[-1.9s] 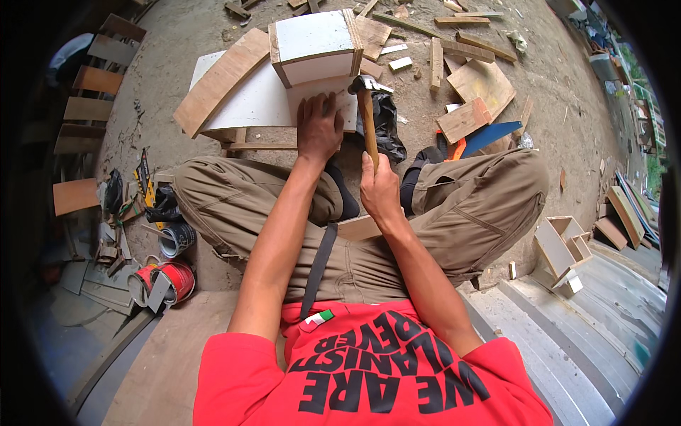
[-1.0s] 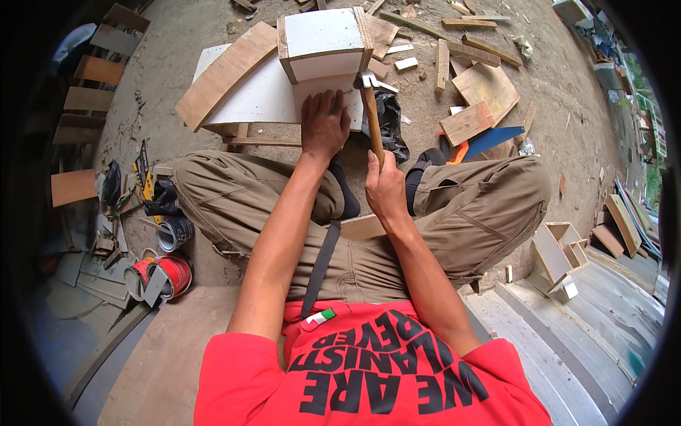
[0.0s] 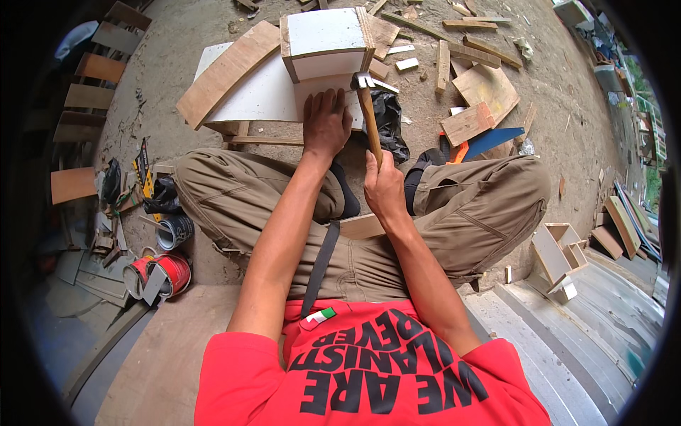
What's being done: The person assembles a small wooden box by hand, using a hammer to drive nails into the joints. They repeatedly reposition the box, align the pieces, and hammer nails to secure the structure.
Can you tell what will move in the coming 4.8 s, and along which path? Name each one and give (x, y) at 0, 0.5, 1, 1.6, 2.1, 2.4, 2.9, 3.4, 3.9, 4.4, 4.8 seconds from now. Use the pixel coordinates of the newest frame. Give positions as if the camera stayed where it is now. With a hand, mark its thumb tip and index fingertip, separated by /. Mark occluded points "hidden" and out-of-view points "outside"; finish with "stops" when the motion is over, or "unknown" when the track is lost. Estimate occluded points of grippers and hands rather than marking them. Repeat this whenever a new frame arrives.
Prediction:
claw hammer with wooden handle: (370, 121) (369, 121) (369, 122) (377, 122) (399, 122) (393, 122) (402, 121) (416, 119) (411, 138) (403, 134) (398, 136)
small metal nail: hidden hidden hidden hidden hidden hidden (333, 96) (291, 22) hidden hidden hidden
left hand: (347, 111)/(341, 91) (347, 111)/(341, 92) (348, 109)/(340, 90) (346, 105)/(341, 90) (339, 96)/(337, 88) (338, 96)/(336, 87) (327, 100)/(331, 104) (304, 30)/(308, 25) (321, 32)/(315, 26) (309, 38)/(307, 32) (316, 43)/(313, 37)
right hand: (371, 154)/(375, 155) (371, 155)/(378, 154) (373, 154)/(381, 152) (376, 153)/(381, 157) (390, 143)/(386, 153) (385, 142)/(379, 151) (379, 136)/(379, 146) (390, 133)/(389, 143) (390, 146)/(390, 156) (383, 144)/(383, 155) (376, 148)/(378, 159)

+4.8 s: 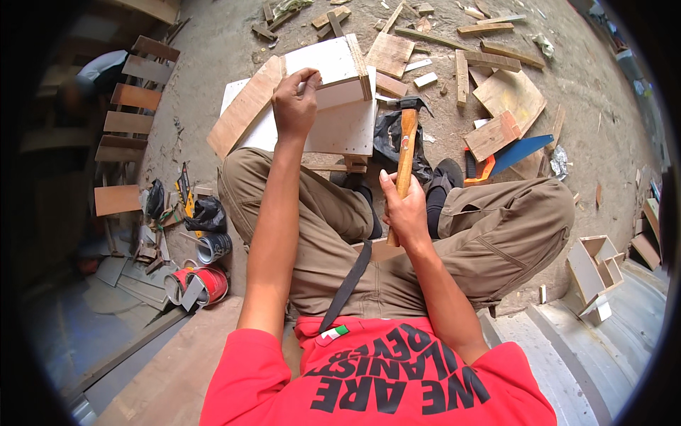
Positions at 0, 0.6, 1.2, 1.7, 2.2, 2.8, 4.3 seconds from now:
claw hammer with wooden handle: (405, 160) (400, 158) (377, 111) (361, 105) (365, 103) (366, 99) (402, 158)
left hand: (317, 76)/(315, 71) (325, 76)/(321, 71) (330, 78)/(326, 73) (330, 78)/(325, 74) (329, 77)/(326, 73) (331, 79)/(327, 75) (334, 92)/(329, 84)
right hand: (383, 174)/(389, 183) (379, 178)/(385, 186) (372, 148)/(379, 149) (366, 146)/(375, 140) (370, 145)/(380, 142) (372, 142)/(384, 140) (393, 195)/(397, 190)

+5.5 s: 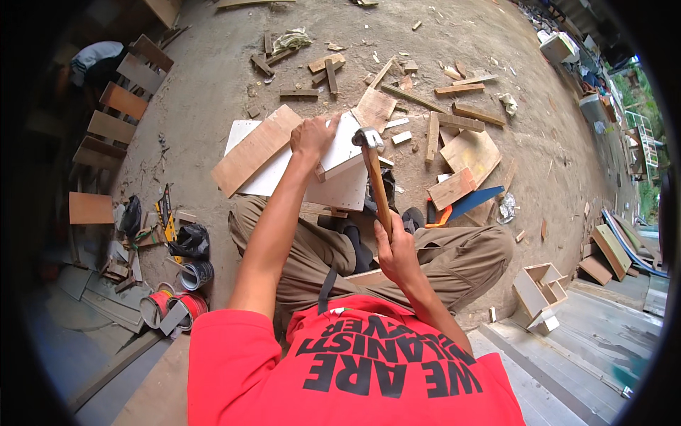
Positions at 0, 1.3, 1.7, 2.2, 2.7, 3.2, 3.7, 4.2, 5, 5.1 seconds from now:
claw hammer with wooden handle: (379, 190) (377, 187) (391, 216) (377, 175) (387, 189) (395, 229) (384, 176) (408, 179) (428, 150) (422, 152)
right hand: (377, 224)/(382, 213) (379, 226)/(384, 209) (389, 249)/(393, 238) (376, 217)/(378, 203) (387, 229)/(386, 218) (397, 256)/(398, 255) (384, 219)/(386, 209) (402, 225)/(400, 218) (397, 218)/(392, 203) (392, 211)/(389, 199)

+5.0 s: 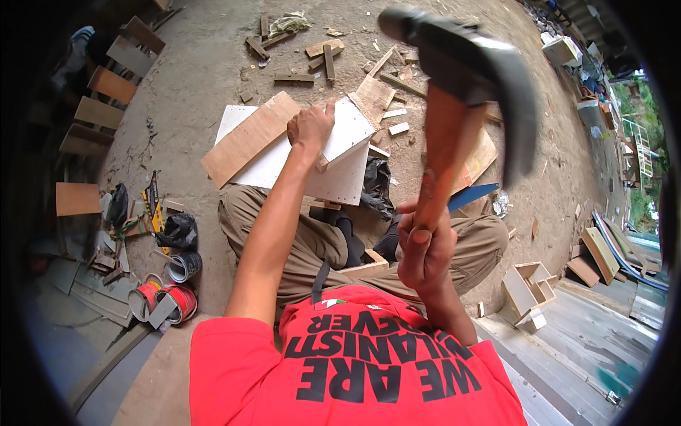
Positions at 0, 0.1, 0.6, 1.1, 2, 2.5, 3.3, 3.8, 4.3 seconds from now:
claw hammer with wooden handle: (442, 154) (433, 155) (386, 214) (377, 190) (354, 174) (403, 179) (353, 173) (345, 182) (351, 178)
small plywood box with white panels: (343, 131) (342, 132) (343, 132) (338, 132) (306, 136) (335, 153) (326, 159) stops
left hand: (333, 100)/(319, 120) (333, 100)/(320, 121) (331, 101)/(317, 118) (330, 99)/(315, 114) (264, 133)/(286, 127) (300, 151)/(302, 158) (330, 181)/(296, 145) (332, 182)/(301, 143) (333, 180)/(306, 144)
right hand: (405, 224)/(399, 207) (398, 215)/(395, 201) (393, 254)/(393, 253) (384, 221)/(386, 222) (356, 184)/(359, 189) (394, 207)/(389, 213) (361, 211)/(366, 215) (360, 217)/(366, 218) (365, 209)/(372, 214)

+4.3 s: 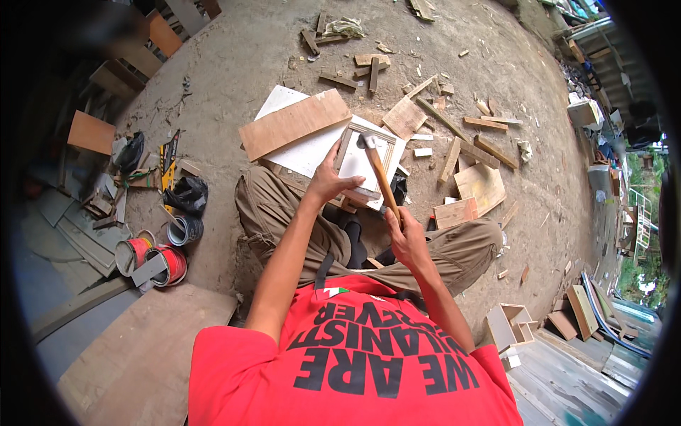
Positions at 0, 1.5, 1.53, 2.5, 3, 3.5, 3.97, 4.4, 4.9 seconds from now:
claw hammer with wooden handle: (382, 181) (393, 200) (394, 200) (397, 197) (405, 186) (403, 190) (389, 181) (394, 181) (304, 263)
small plywood box with white panels: (364, 161) (360, 160) (359, 159) (359, 159) (359, 156) (355, 152) (351, 155) (352, 95) (354, 111)
left hand: (364, 179)/(344, 141) (362, 180)/(331, 152) (361, 180)/(331, 152) (371, 182)/(330, 147) (371, 181)/(328, 148) (377, 187)/(324, 141) (362, 186)/(311, 141) (333, 113)/(330, 107) (364, 142)/(318, 93)
right hand: (389, 211)/(392, 219) (397, 228)/(397, 235) (397, 229)/(397, 236) (399, 229)/(402, 234) (405, 215)/(407, 223) (401, 201)/(396, 213) (386, 203)/(393, 200) (390, 203)/(391, 209) (355, 281)/(361, 284)

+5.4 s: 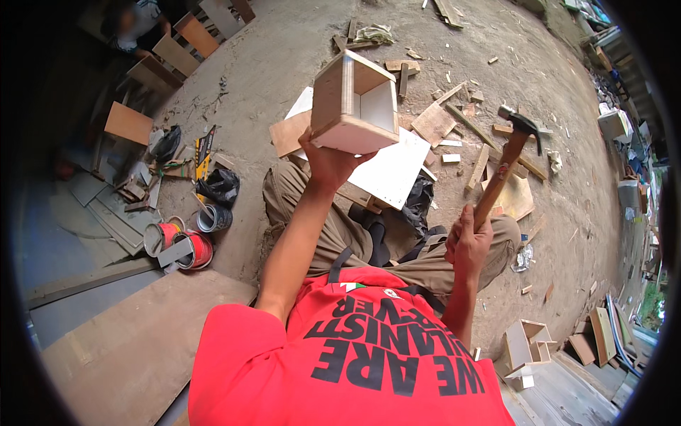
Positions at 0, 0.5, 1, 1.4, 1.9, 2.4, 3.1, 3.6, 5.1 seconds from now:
claw hammer with wooden handle: (500, 179) (395, 195) stops
small plywood box with white panels: (355, 103) (351, 141) (382, 158) (317, 168) (314, 160) (353, 139) (413, 121) (423, 124) (394, 174)
left hand: (311, 125)/(352, 110) (307, 146)/(351, 130) (324, 133)/(364, 126) (335, 136)/(378, 132) (313, 127)/(346, 123) (376, 115)/(357, 100) (391, 116)/(371, 106) (361, 83)/(368, 89) (353, 158)/(368, 156)
right hand: (467, 205)/(462, 220) (392, 202)/(405, 194) (411, 177)/(435, 133) (313, 238)/(379, 164) (301, 238)/(334, 181) (374, 200)/(439, 142) (466, 148)/(454, 131) (463, 151)/(463, 131) (436, 172)/(434, 161)

